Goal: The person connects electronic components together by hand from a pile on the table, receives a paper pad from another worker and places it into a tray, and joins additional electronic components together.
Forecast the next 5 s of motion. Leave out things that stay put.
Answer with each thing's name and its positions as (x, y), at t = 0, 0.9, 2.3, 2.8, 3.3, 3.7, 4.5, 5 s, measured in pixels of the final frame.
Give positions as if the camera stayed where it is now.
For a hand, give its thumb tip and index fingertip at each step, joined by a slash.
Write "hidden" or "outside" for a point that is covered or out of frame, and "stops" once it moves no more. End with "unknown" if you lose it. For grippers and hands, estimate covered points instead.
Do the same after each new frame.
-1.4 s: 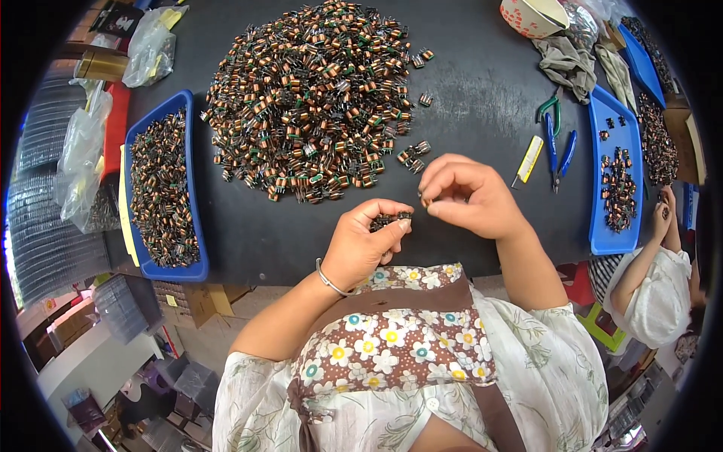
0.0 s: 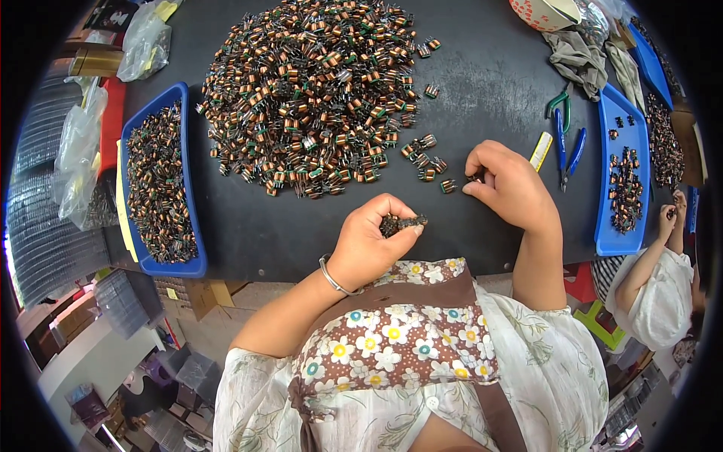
bunch of copper coil components: (400, 225) (405, 218) (406, 225) (411, 218) (408, 223) (407, 243) (397, 208) (393, 209)
small copper coil component: hidden hidden hidden (429, 174) (432, 203) (432, 218) stops
small copper coil component: (448, 185) (440, 208) hidden hidden hidden hidden hidden hidden
left hand: (416, 230)/(408, 224) (418, 225)/(415, 214) (427, 231)/(425, 224) (420, 222)/(418, 222) (423, 230)/(423, 223) (407, 210)/(430, 227) (408, 210)/(405, 202) (404, 210)/(401, 203)
right hand: (474, 187)/(479, 172) (444, 218)/(435, 200) (433, 219)/(442, 209) (450, 183)/(443, 164) (442, 207)/(432, 188) (442, 188)/(440, 179) (436, 165)/(429, 146) (448, 174)/(438, 156)

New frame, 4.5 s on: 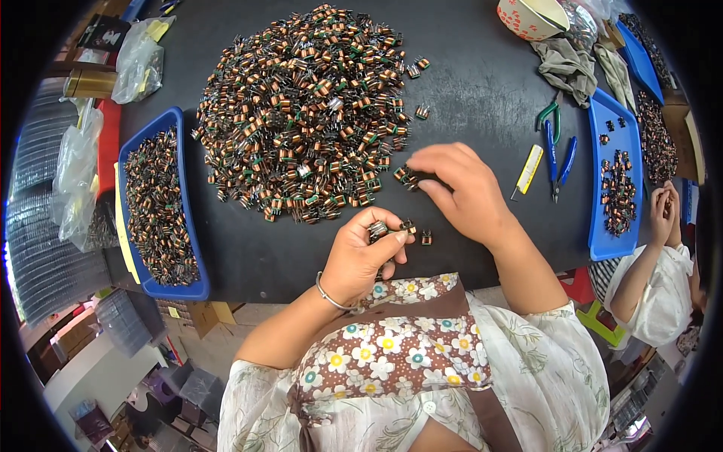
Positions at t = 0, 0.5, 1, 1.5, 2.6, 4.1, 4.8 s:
bunch of copper coil components: (390, 232) (386, 233) (386, 228) (381, 227) (158, 253) hidden hidden
bunch of copper coil components: hidden hidden hidden hidden hidden (382, 243) (398, 190)
small copper coil component: (401, 174) (401, 174) (401, 174) (412, 218) hidden hidden hidden
left hand: (401, 233)/(398, 225) (397, 233)/(394, 226) (401, 231)/(396, 219) (396, 231)/(391, 219) (144, 234)/(142, 231) (381, 254)/(377, 235) (405, 201)/(402, 180)
right hand: (427, 187)/(419, 170) (439, 194)/(428, 177) (423, 202)/(418, 189) (420, 220)/(413, 207) (410, 198)/(413, 187) (411, 172)/(406, 151) (435, 178)/(430, 161)

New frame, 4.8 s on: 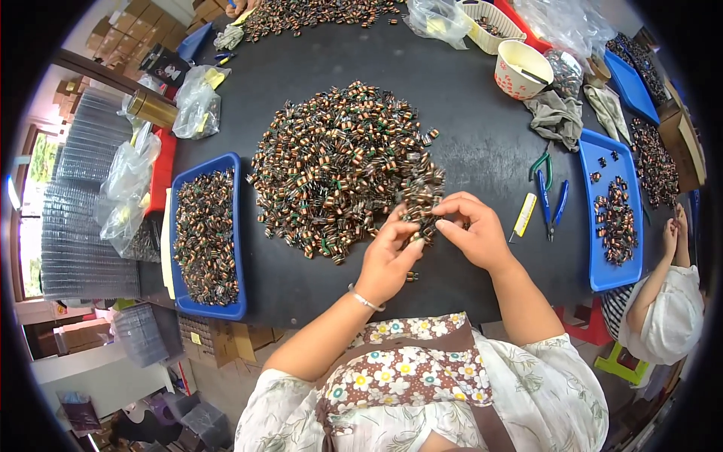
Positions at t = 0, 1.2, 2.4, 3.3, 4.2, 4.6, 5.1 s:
bunch of copper coil components: (413, 236) (408, 264) (406, 273) (398, 276) (398, 277) (397, 275) (389, 274)
left hand: (419, 244)/(417, 228) (409, 271)/(409, 260) (412, 276)/(413, 269) (409, 276)/(407, 266) (407, 278)/(406, 268) (405, 278)/(405, 267) (403, 276)/(398, 265)
right hand: (442, 225)/(437, 212) (439, 248)/(435, 243) (438, 248)/(439, 233) (428, 247)/(424, 236) (420, 261)/(412, 253) (418, 249)/(412, 244) (407, 275)/(407, 263)

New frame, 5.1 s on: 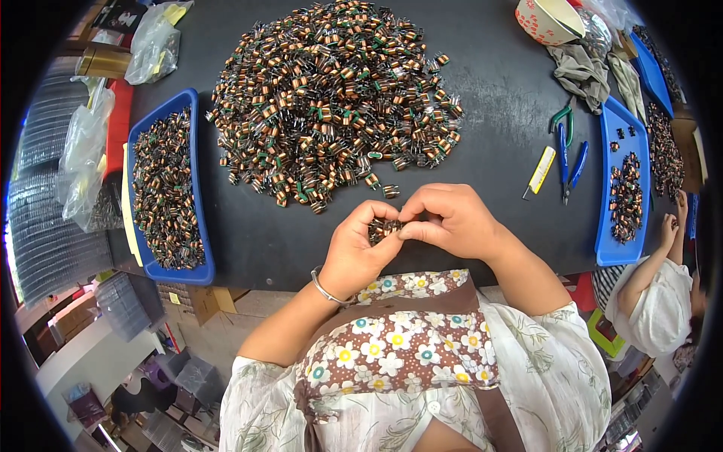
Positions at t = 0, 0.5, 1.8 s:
small copper coil component: (391, 191) (391, 191) (412, 223)
left hand: (401, 230)/(394, 216) (396, 233)/(388, 221) (407, 232)/(409, 215)
right hand: (407, 230)/(408, 216) (423, 218)/(419, 204) (421, 223)/(414, 214)

